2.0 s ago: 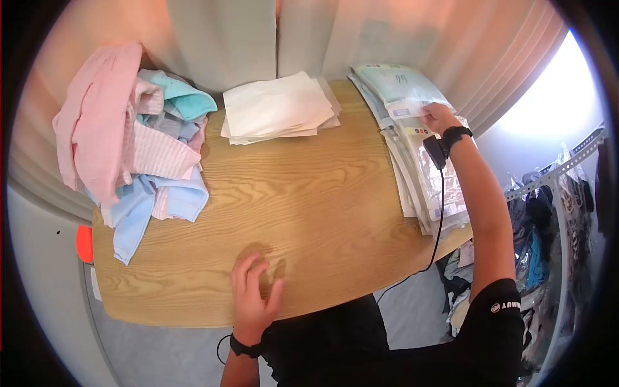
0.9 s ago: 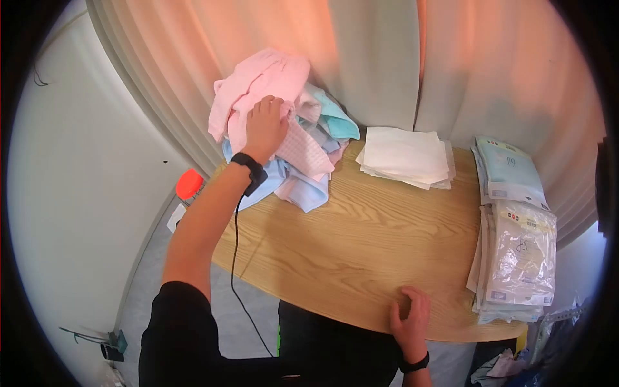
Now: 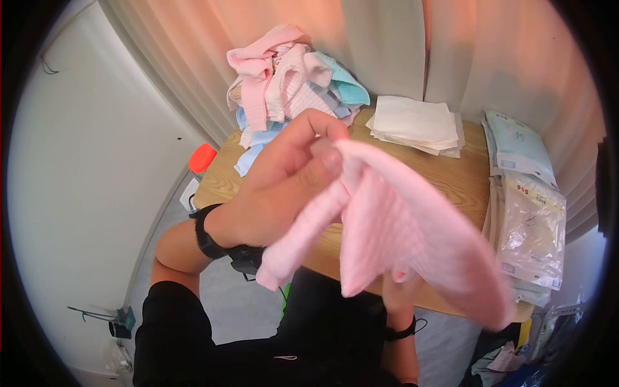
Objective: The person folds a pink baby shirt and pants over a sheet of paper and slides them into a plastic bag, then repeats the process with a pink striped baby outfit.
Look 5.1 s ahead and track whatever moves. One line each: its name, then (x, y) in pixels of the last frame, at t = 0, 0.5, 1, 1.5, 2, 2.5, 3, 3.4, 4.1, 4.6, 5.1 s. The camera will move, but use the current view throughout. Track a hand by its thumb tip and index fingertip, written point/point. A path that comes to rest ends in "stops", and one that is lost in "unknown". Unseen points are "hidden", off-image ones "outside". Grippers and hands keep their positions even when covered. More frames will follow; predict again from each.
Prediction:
pink baby pants: (397, 223) (377, 213) (375, 238) (369, 249) (376, 242) (373, 236) (351, 217) (276, 198) stops
pink baby shirt with bunny: (256, 68) (256, 68) (256, 68) (256, 68) (256, 68) (256, 68) (256, 68) (256, 68) (278, 46) (324, 116) (393, 218)
left hand: (328, 149)/(343, 135) (307, 224)/(318, 220) (324, 264)/(328, 245) (317, 223)/(331, 205) (345, 234)/(336, 209) (344, 269)/(329, 230) (337, 259)/(326, 216) (274, 225)/(269, 199) (257, 88)/(268, 72) (262, 115)/(268, 75) (383, 238)/(383, 190)
right hand: (390, 258)/(413, 239) (404, 266)/(419, 238) (416, 282)/(433, 256) (439, 263)/(451, 235) (413, 255)/(434, 228) (412, 272)/(432, 251) (374, 275)/(384, 255) (379, 264)/(379, 250) (391, 262)/(391, 254) (387, 264)/(393, 250) (401, 252)/(428, 217)

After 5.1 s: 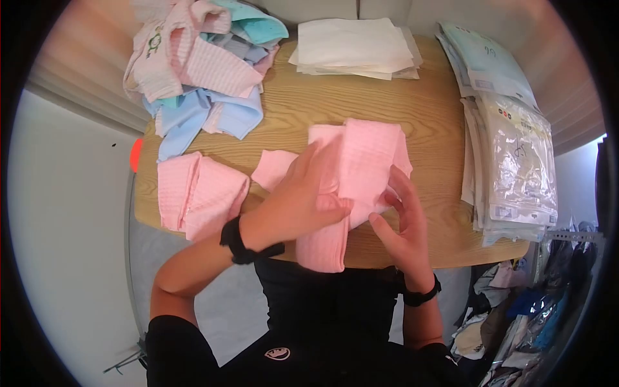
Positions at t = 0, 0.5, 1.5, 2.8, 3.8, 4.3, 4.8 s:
pink baby shirt with bunny: (350, 179) (338, 186) (351, 199) (336, 181) (325, 180) (325, 180) (317, 179)
white paper sheet: (352, 45) (352, 45) (352, 45) (352, 45) (341, 31) (365, 3) (345, 188)
left hand: (342, 208)/(327, 144) (300, 178)/(298, 145) (278, 279)/(302, 253) (230, 111)/(243, 94) (230, 114)/(245, 96) (226, 135)/(247, 120) (225, 120)/(248, 106)
right hand: (371, 221)/(397, 168) (407, 222)/(423, 171) (416, 229)/(431, 200) (386, 64)/(388, 57) (382, 47)/(383, 42) (399, 9)/(403, 1) (392, 136)/(405, 111)

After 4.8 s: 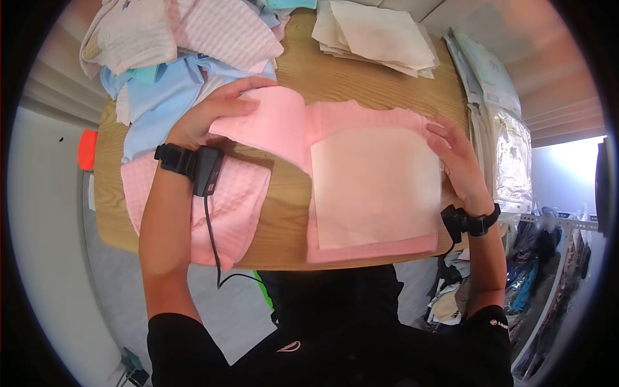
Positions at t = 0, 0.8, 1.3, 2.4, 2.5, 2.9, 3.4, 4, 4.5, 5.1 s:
pink baby shirt with bunny: (368, 182) (401, 185) (385, 194) (374, 215) (374, 217) (374, 218) (375, 221) (373, 223) (382, 216) (396, 202)
white paper sheet: (375, 186) (418, 167) (440, 193) (441, 307) stops
left hand: (256, 104)/(277, 86) (283, 109)/(296, 93) (351, 218)/(337, 156) (333, 250)/(346, 236) (334, 250)/(347, 239) (333, 250)/(347, 242) (336, 247)/(331, 217) (317, 277)/(324, 255) (312, 259)/(298, 245) (343, 250)/(339, 231)
right hand: (434, 141)/(441, 116) (410, 210)/(436, 171) (426, 217)/(435, 201) (454, 207)/(466, 175) (455, 206)/(469, 173) (375, 237)/(380, 203) (428, 219)/(428, 190) (425, 264)/(428, 244) (439, 235)/(452, 217) (499, 212)/(510, 196)

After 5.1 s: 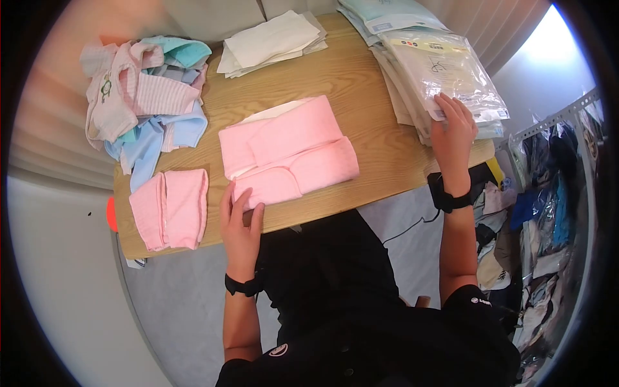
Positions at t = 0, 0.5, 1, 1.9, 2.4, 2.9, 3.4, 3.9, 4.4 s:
pink baby shirt with bunny: (288, 153) (294, 151) (283, 154) (310, 202) (309, 203) (307, 204) (295, 193) (305, 199) (300, 215)
white paper sheet: (273, 110) (272, 111) (270, 112) (361, 179) (364, 211) (360, 212) hidden hidden hidden
clear plastic bag with yellow label: (447, 75) (266, 180) (175, 189) (176, 195) (176, 195) (176, 195) (176, 195) (176, 195) (176, 187)
left hand: (260, 206)/(249, 191) (253, 226)/(240, 194) (161, 245)/(153, 240) (271, 231)/(279, 215) (270, 231)/(277, 214) (272, 231)/(278, 214) (253, 212)/(240, 190) (229, 208)/(218, 190) (210, 241)/(197, 198)
right hand: (440, 122)/(439, 98) (320, 229)/(305, 227) (293, 130)/(284, 95) (381, 204)/(349, 187) (358, 205)/(332, 195) (348, 209)/(334, 183) (349, 203)/(342, 190) (326, 217)/(325, 190) (324, 227)/(320, 204)

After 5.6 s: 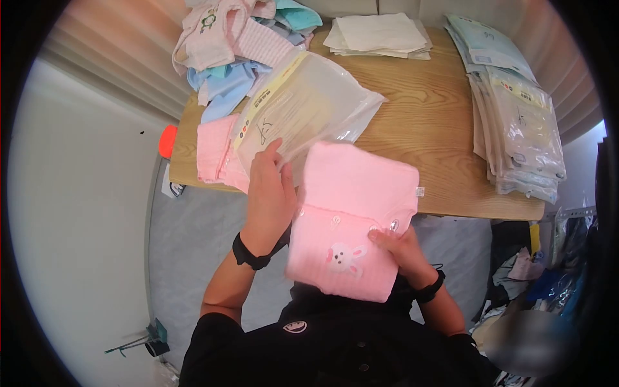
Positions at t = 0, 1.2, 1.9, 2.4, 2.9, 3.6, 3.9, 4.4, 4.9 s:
pink baby pants: (221, 153) (221, 153) (221, 153) (221, 153) (221, 153) (221, 153) (221, 153) (237, 152) (245, 158)
pink baby shirt with bunny: (354, 218) (382, 187) (386, 180) (374, 177) (403, 150) (374, 147) (377, 149) (385, 124) (385, 124)
clear plastic bag with yellow label: (302, 111) (320, 135) (329, 136) (332, 121) (399, 111) (376, 154) (377, 156) (384, 134) (385, 133)
left hand: (290, 170)/(279, 143) (340, 214)/(352, 187) (336, 215)/(349, 198) (344, 205)/(360, 183) (334, 204)/(350, 186) (330, 199)/(321, 172) (302, 203)/(308, 173) (210, 169)/(190, 163) (223, 178)/(200, 161)
right hand: (371, 232)/(370, 212) (394, 198)/(398, 183) (396, 195)/(399, 179) (370, 221)/(369, 205) (404, 200)/(409, 182) (382, 192)/(381, 177) (387, 196)/(389, 182) (390, 178)/(388, 169) (291, 191)/(290, 166)

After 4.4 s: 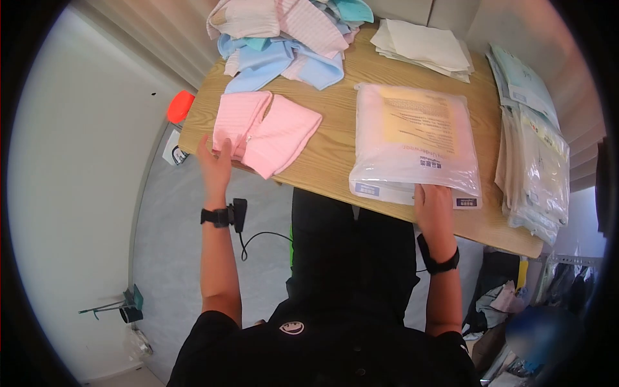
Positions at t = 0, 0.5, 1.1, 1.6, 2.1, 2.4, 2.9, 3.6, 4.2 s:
pink baby pants: (264, 132) (269, 140) (264, 156) (460, 226) (475, 239) (471, 246) (500, 255) (508, 258) (503, 255)
clear plastic bag with yellow label: (416, 145) (417, 144) (417, 144) (417, 144) (427, 139) (433, 143) (442, 151) (442, 151) (446, 146)
left hand: (229, 144)/(208, 133) (242, 156)/(218, 133) (288, 196)/(297, 161) (397, 263)/(402, 270) (395, 187)/(419, 173) (404, 192)/(411, 177) (398, 265)/(413, 233) (417, 271)/(435, 271) (401, 172)/(417, 162)
right hand: (418, 191)/(417, 181) (322, 185)/(322, 159) (311, 167)/(311, 145) (419, 255)/(418, 221) (446, 258)/(449, 228) (442, 257)/(441, 228) (444, 257)/(450, 227) (436, 261)/(425, 237) (439, 254)/(441, 234)

